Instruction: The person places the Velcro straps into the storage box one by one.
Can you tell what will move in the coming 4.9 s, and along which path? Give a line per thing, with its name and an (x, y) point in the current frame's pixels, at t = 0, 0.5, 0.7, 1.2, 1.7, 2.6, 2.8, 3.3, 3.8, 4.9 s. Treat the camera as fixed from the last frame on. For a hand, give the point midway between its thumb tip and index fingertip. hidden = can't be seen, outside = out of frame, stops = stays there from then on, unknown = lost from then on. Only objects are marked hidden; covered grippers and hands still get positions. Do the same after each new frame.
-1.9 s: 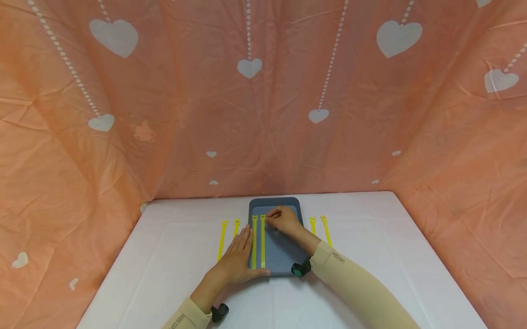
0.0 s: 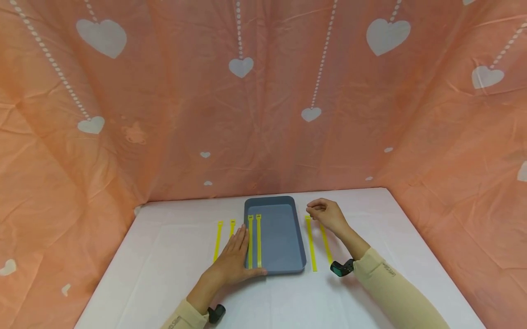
right hand: (304, 209) (316, 210) (317, 211) (320, 211) (320, 213) (318, 216) (317, 216) (317, 217) (317, 218) (321, 214)

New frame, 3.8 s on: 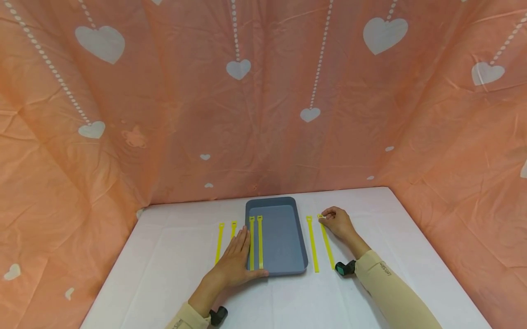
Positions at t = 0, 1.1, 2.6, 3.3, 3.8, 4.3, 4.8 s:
yellow Velcro strap: (327, 241) (328, 240) (332, 231) (317, 225) (299, 225) (286, 230) (275, 234)
right hand: (319, 218) (322, 214) (321, 202) (308, 196) (293, 197) (282, 202) (272, 206)

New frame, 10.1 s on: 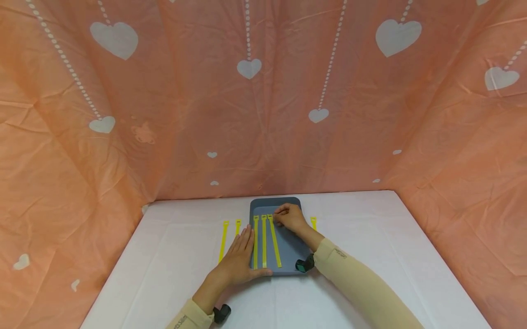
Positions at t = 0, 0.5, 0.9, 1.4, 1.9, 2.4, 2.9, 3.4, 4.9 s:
yellow Velcro strap: (315, 225) (315, 225) (315, 225) (315, 225) (315, 225) (315, 225) (315, 225) (315, 225) (317, 245)
right hand: (271, 215) (276, 213) (286, 212) (300, 210) (311, 212) (315, 215) (315, 217) (314, 218) (312, 222)

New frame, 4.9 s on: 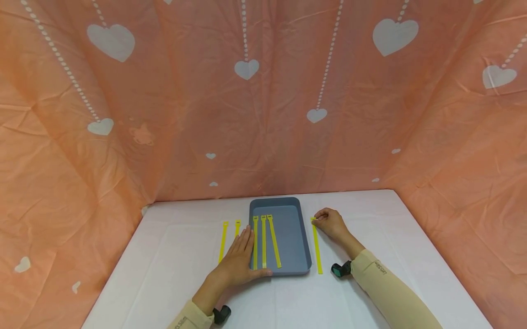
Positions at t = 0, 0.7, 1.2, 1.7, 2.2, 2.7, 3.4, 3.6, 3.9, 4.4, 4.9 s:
yellow Velcro strap: (316, 245) (317, 246) (317, 245) (319, 244) (319, 243) (321, 239) (320, 230) (319, 229) (314, 227) (305, 226) (293, 234)
right hand: (312, 222) (312, 222) (314, 219) (316, 217) (316, 215) (319, 210) (316, 202) (315, 200) (311, 198) (302, 198) (290, 205)

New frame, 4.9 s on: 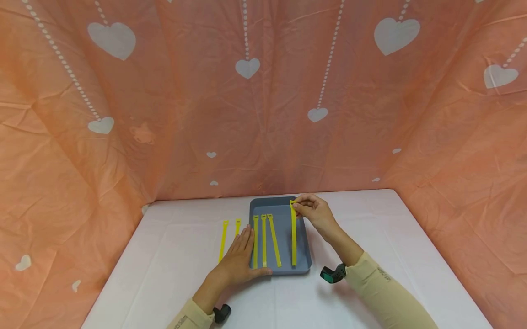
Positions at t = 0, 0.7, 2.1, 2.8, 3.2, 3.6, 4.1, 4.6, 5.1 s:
yellow Velcro strap: (294, 233) (285, 237) (281, 239) stops
right hand: (290, 204) (282, 208) (276, 213) (276, 216) (276, 216) (276, 216) (276, 216) (275, 214) (276, 210)

